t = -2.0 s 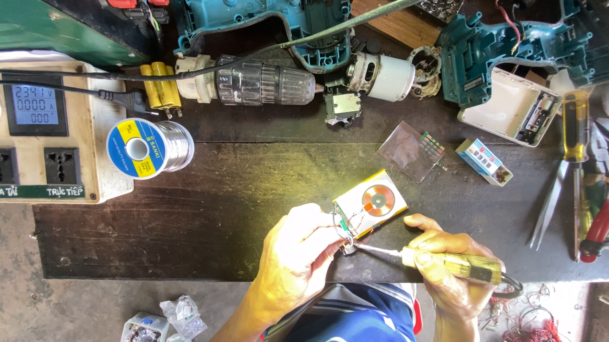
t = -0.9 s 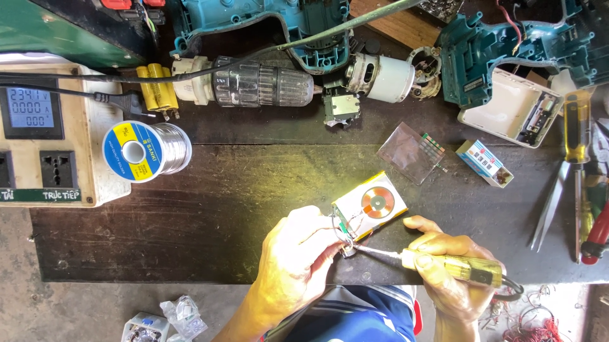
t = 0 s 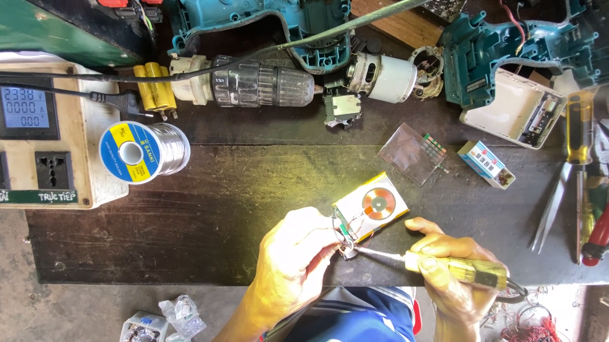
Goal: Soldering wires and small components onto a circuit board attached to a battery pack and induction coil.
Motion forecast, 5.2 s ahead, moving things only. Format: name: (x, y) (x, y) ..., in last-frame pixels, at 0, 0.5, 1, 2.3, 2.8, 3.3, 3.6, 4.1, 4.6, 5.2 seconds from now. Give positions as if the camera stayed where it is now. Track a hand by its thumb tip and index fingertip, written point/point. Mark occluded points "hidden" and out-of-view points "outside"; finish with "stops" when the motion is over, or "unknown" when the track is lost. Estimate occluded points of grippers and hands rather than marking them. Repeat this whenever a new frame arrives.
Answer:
yellow-handled soldering iron: (443, 267) (450, 264) (459, 265) (440, 269) stops
left hand: (337, 241)/(336, 237) (324, 270)/(323, 262) (347, 260)/(325, 222) (347, 260)/(318, 244) (347, 261)/(320, 244) (347, 261)/(320, 247) stops
right hand: (427, 265)/(427, 255) (439, 262)/(437, 254) (454, 258)/(450, 256) (424, 268)/(424, 255) stops

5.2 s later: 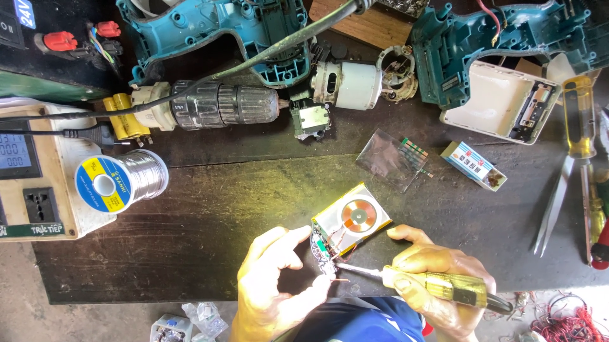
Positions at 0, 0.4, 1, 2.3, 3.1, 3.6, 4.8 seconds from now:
yellow-handled soldering iron: (421, 283) (421, 282) (421, 282) (442, 277) (464, 285) outside outside
battery pack with coil and circuit board: (346, 225) (346, 225) (346, 224) (344, 227) (343, 245) (350, 242) (355, 242)
left hand: (327, 275)/(297, 268) (328, 274)/(295, 270) (327, 275)/(297, 269) (327, 274)/(296, 267) (311, 270)/(309, 264) (325, 281)/(321, 275) (321, 278)/(326, 275)
right hand: (399, 286)/(403, 268) (399, 286)/(405, 268) (400, 286)/(403, 268) (444, 277)/(440, 270) (481, 300)/(478, 283) outside outside

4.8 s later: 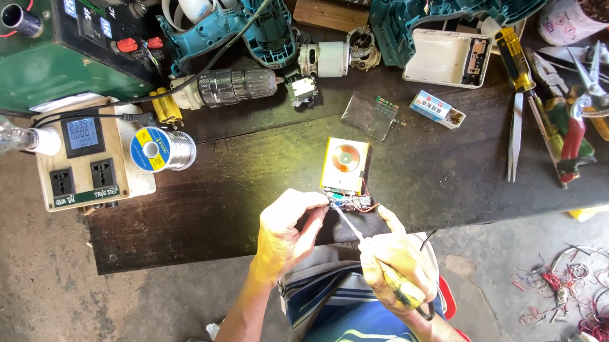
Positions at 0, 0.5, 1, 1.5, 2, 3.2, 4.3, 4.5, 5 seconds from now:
right hand: (370, 256)/(372, 255) (364, 260)/(367, 259) stops

